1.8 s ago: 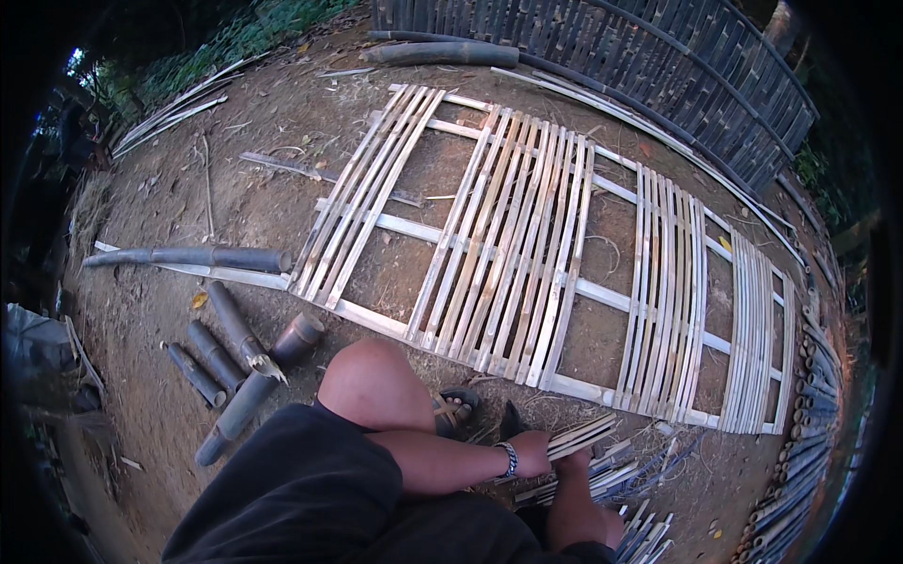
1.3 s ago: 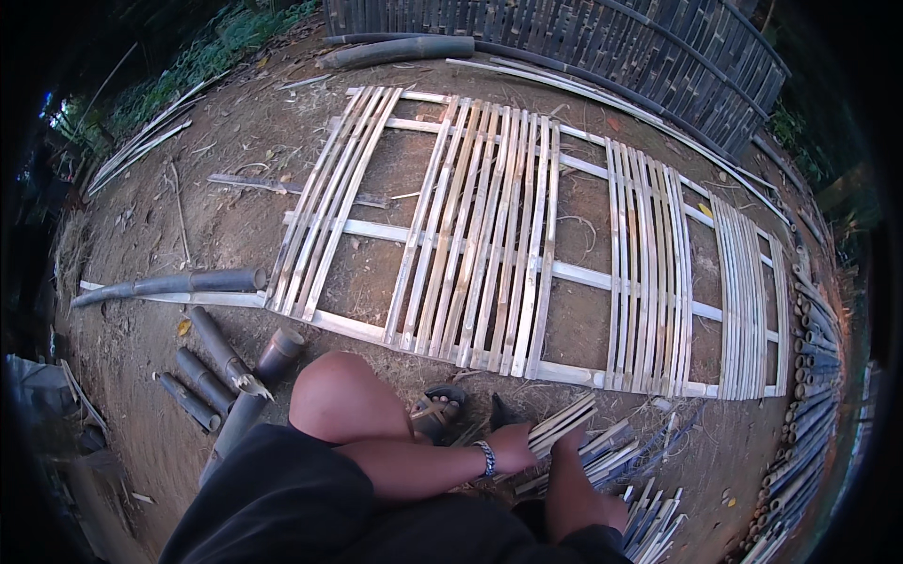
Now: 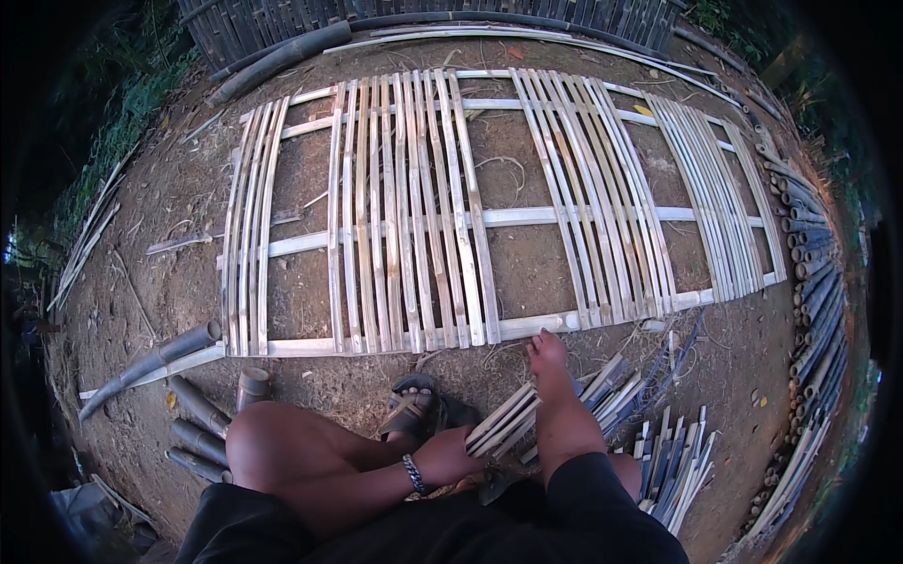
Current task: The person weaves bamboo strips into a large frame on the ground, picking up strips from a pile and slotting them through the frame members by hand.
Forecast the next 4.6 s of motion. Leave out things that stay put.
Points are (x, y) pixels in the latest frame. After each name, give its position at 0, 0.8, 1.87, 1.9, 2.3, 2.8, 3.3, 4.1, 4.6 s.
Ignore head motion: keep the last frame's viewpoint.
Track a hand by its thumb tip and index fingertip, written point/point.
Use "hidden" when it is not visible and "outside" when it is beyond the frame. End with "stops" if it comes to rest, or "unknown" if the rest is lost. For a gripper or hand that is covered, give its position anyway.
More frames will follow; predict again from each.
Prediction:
large slatted bamboo frame: (449, 220) (471, 206) (407, 224) (401, 240) (317, 368) (304, 453) (369, 496) (284, 277) (261, 263)
bundle of short bamboo strips: (504, 420) (527, 442) (55, 412) (57, 425) hidden hidden hidden hidden hidden
left hand: (481, 463)/(478, 441) (512, 492)/(505, 466) (72, 441)/(45, 385) (74, 449)/(47, 394) unknown
right hand: (544, 329)/(541, 327) (603, 301)/(588, 299) (789, 231)/(784, 244) (794, 241)/(790, 255) (845, 338)/(848, 373) unknown

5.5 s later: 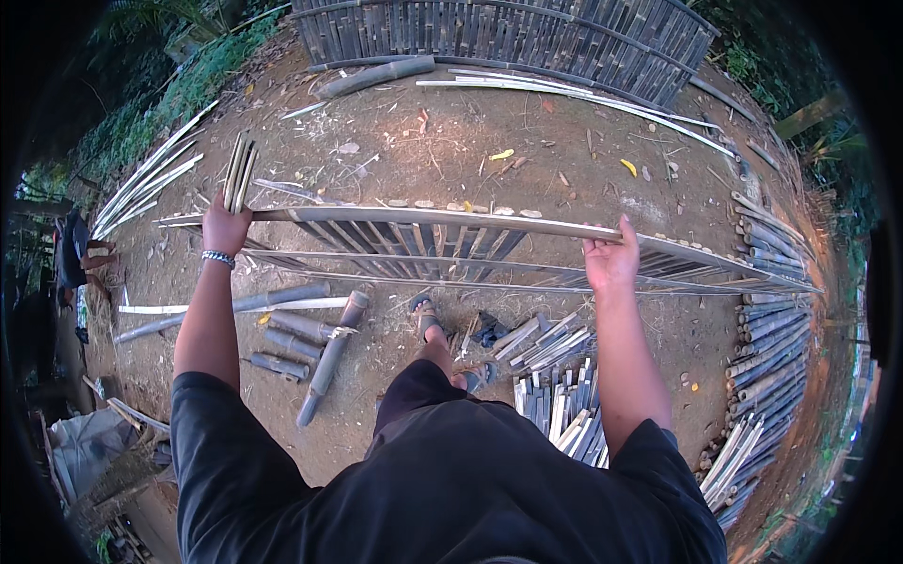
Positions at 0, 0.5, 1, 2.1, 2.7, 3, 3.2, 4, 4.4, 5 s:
large slatted bamboo frame: (466, 250) (468, 216) (472, 196) (528, 190) (472, 198) (473, 202) (473, 202) (463, 198) stops
bundle of short bamboo strips: (240, 173) (268, 113) (282, 96) (404, 95) (457, 136) (456, 163) (459, 172) (453, 159) (429, 164) (382, 231)
left hand: (243, 207)/(234, 194) (269, 144)/(255, 129) (282, 124)/(266, 110) (387, 139)/(385, 133) (454, 179)/(447, 177) (458, 202)/(450, 200) (462, 210)/(453, 209) (466, 201)/(458, 213) (451, 204)/(435, 213) (406, 264)/(392, 265)
right hand: (625, 215)/(617, 215) (602, 141)/(595, 148) (586, 114)/(581, 124) (524, 85)/(525, 96) (511, 102)/(510, 111) (507, 108)/(505, 117) (508, 108)/(505, 118) (542, 219)/(549, 225) (513, 216)/(516, 214) (523, 219)/(527, 212)

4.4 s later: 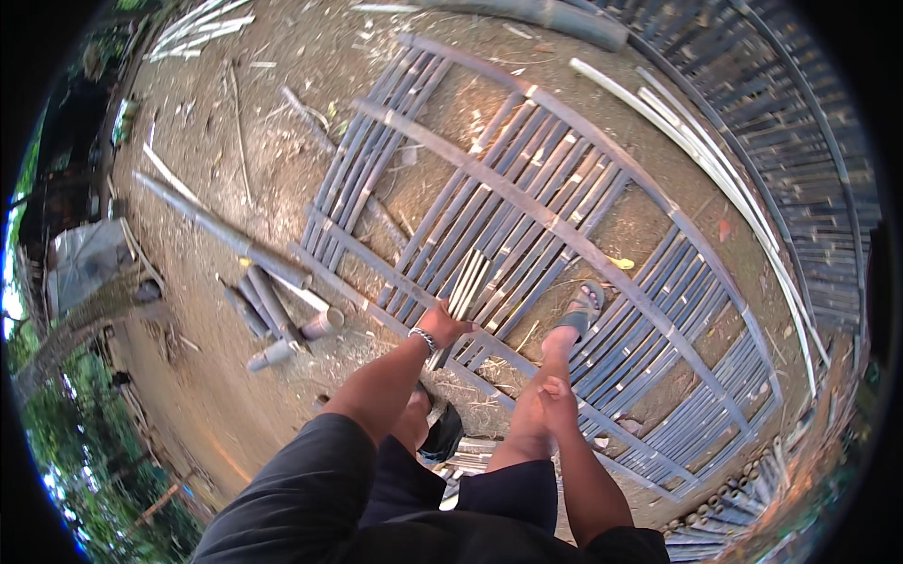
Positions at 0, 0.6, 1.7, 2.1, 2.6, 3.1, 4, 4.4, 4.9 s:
bundle of short bamboo strips: (463, 296) (387, 291) (382, 304) stops
short dark bamboo strip: hidden hidden hidden hidden hidden (361, 286) (383, 278) (378, 287) (373, 284)
left hand: (475, 329)/(456, 311) (401, 317)/(387, 303) (359, 470)/(358, 459) (321, 451)/(319, 439) (270, 408)/(272, 401) (267, 394)/(271, 387) (382, 291)/(382, 279) (378, 297)/(377, 289) (370, 285)/(372, 275)
right hand: (540, 390)/(550, 380) (553, 391)/(566, 383) (458, 472)/(480, 455) (460, 486)/(479, 474) (411, 489)/(428, 486) (349, 482)/(369, 480) (416, 424)/(433, 415) (401, 413)/(416, 402) (414, 403)/(425, 395)

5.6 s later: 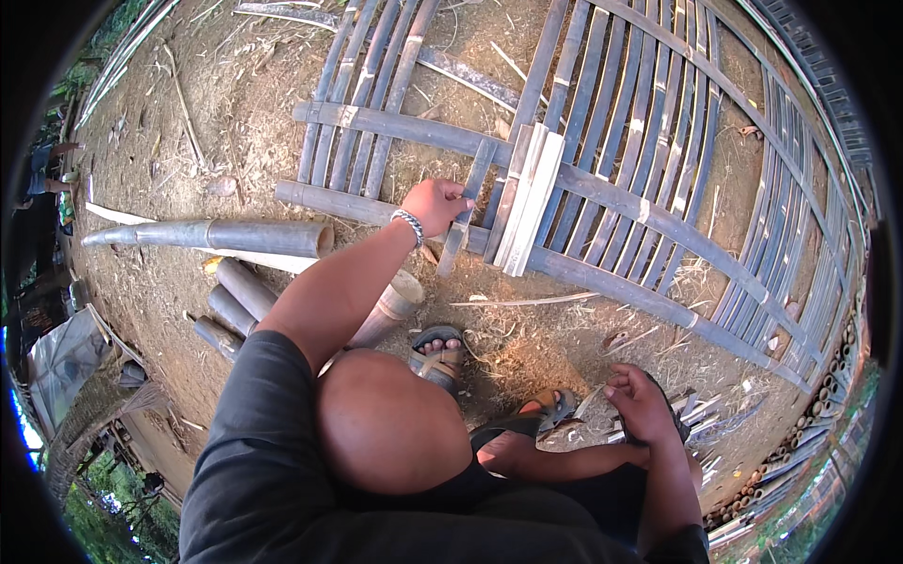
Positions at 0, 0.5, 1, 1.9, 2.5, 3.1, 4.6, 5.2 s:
bamboo tube with splintered end: (248, 289) (248, 289) (248, 289) (248, 289) (248, 289) (248, 289) (208, 349) (211, 366)
short dark bamboo tube: (233, 312) (233, 312) (233, 312) (233, 312) (233, 312) (233, 312) (233, 312) (232, 343)
left hand: (472, 203)/(460, 210) (477, 201)/(468, 202) (483, 202)/(471, 209) (485, 203)/(467, 213) (484, 202)/(469, 206) (422, 323)/(425, 299) (250, 343)/(225, 356) (268, 345)/(256, 333)
right hand: (607, 393)/(614, 371) (599, 389)/(606, 369) (598, 389)/(605, 370) (598, 389)/(606, 370) (589, 385)/(599, 367) (577, 372)/(584, 349) (558, 339)/(561, 313) (575, 342)/(579, 318)

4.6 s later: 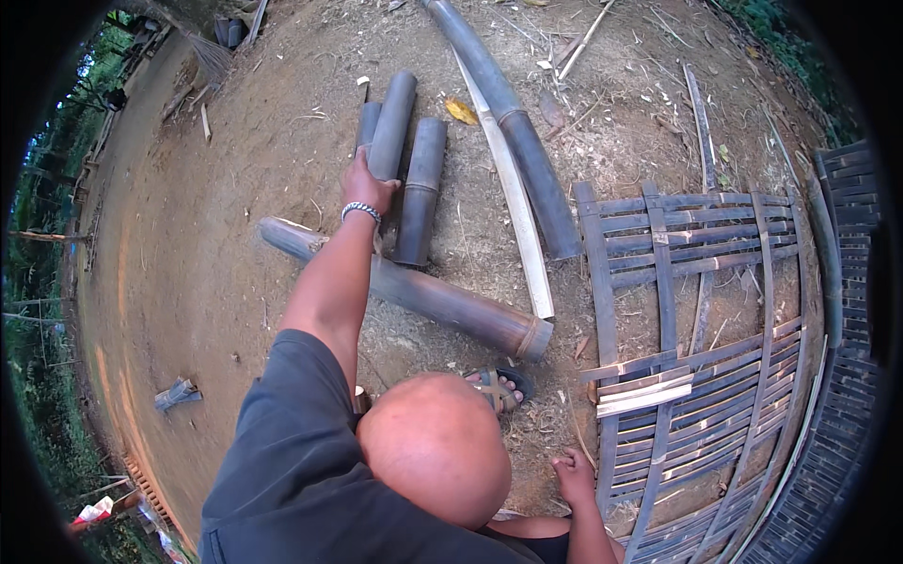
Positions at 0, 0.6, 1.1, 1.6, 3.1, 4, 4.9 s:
bamboo tube with splintered end: (388, 141) (393, 213) stops
short dark bamboo tube: (420, 190) (392, 165) (397, 182) (397, 182) (397, 182) hidden hidden
thick brownish bamboo log: (406, 289) (406, 289) (379, 292) (282, 255) (485, 263) stops
long grey bamboo pole: (508, 113) (508, 113) (508, 113) (508, 113) (486, 79) (382, 58) (458, 71)
long pale bamboo slat: (505, 169) (505, 169) (505, 169) (505, 169) (497, 139) (379, 110) (454, 99)
left hand: (401, 187)/(366, 157) (404, 208)/(407, 187) (451, 334)/(486, 301) (318, 309)/(340, 296) (568, 228)/(519, 219) (391, 159)/(360, 163) (606, 367)/(615, 348)
right hand: (552, 463)/(564, 451) (554, 474)/(566, 464) (550, 467)/(561, 457) (554, 464)/(565, 454) (539, 473)/(551, 467) (543, 475)/(554, 470) (577, 503)/(591, 496)

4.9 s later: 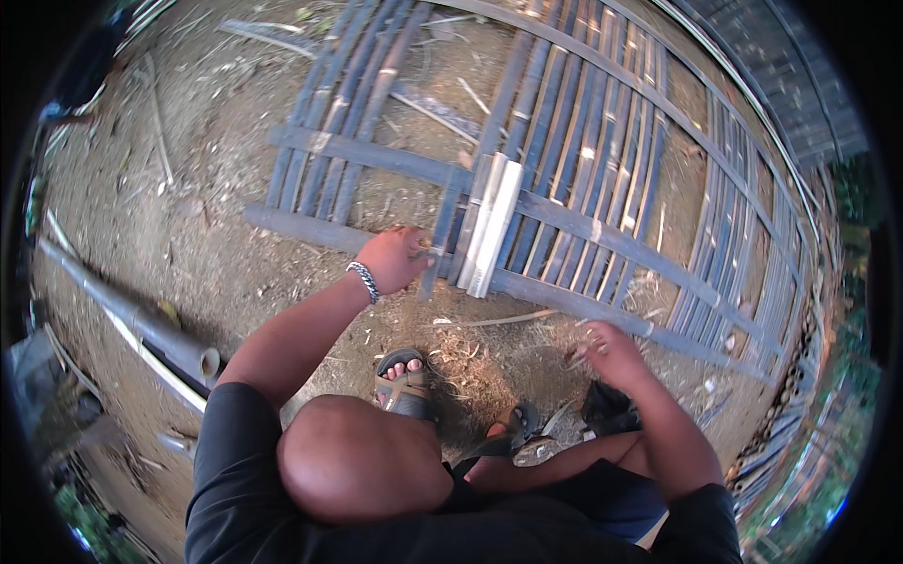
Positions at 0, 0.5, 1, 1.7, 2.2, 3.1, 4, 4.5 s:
short dark bamboo strip: (442, 233) (409, 280) (364, 305) (378, 237) (377, 227) (360, 218) stops
left hand: (428, 262)/(418, 238) (400, 297)/(398, 295) (357, 314)/(356, 306) (362, 304)/(354, 295) (369, 290)/(356, 281) (356, 271)/(344, 267) (388, 287)/(371, 271) (441, 318)/(443, 311)
right hand: (581, 352)/(589, 328) (635, 392)/(641, 374) (616, 373)/(624, 354) (542, 392)/(549, 370) (537, 387)/(545, 368) (533, 387)/(541, 370) (488, 273)/(510, 260) (483, 290)/(489, 283)

